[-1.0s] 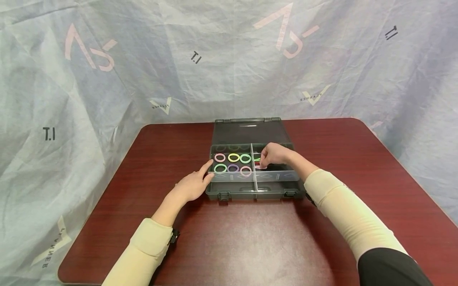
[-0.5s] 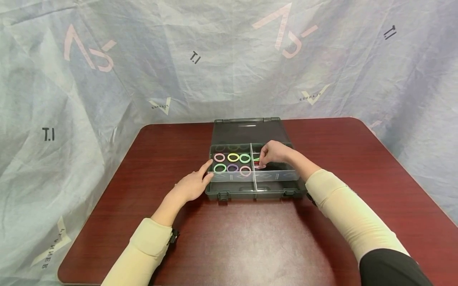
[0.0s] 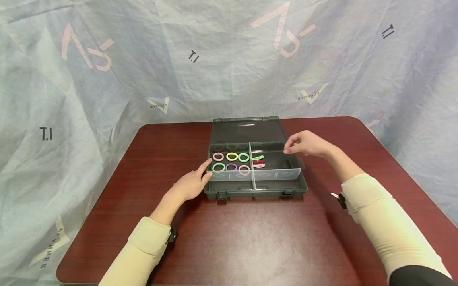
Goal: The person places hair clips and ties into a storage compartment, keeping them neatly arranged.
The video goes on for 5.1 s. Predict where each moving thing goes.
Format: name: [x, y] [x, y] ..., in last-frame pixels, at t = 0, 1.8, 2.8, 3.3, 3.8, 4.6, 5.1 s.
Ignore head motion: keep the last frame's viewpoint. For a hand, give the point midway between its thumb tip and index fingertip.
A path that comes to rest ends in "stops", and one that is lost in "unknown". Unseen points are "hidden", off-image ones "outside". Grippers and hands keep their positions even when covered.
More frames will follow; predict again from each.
blue hair clip: hidden [348, 187] [311, 160] [284, 156] [266, 166] [260, 168] [260, 169]
right hand: [287, 152] [349, 188] [312, 160] [286, 156] [267, 165] [261, 169] [261, 168]

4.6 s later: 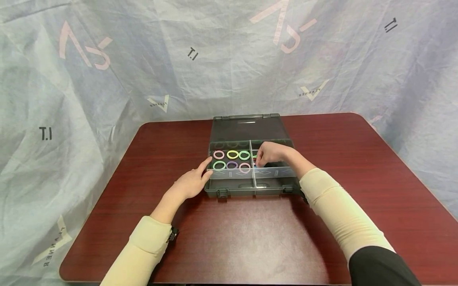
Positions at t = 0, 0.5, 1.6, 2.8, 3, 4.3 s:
white hair clip: [342, 194] [342, 194] [342, 194] [342, 194] [343, 195] [317, 161]
right hand: [261, 167] [261, 166] [320, 170] [346, 194] [346, 195] [323, 164]

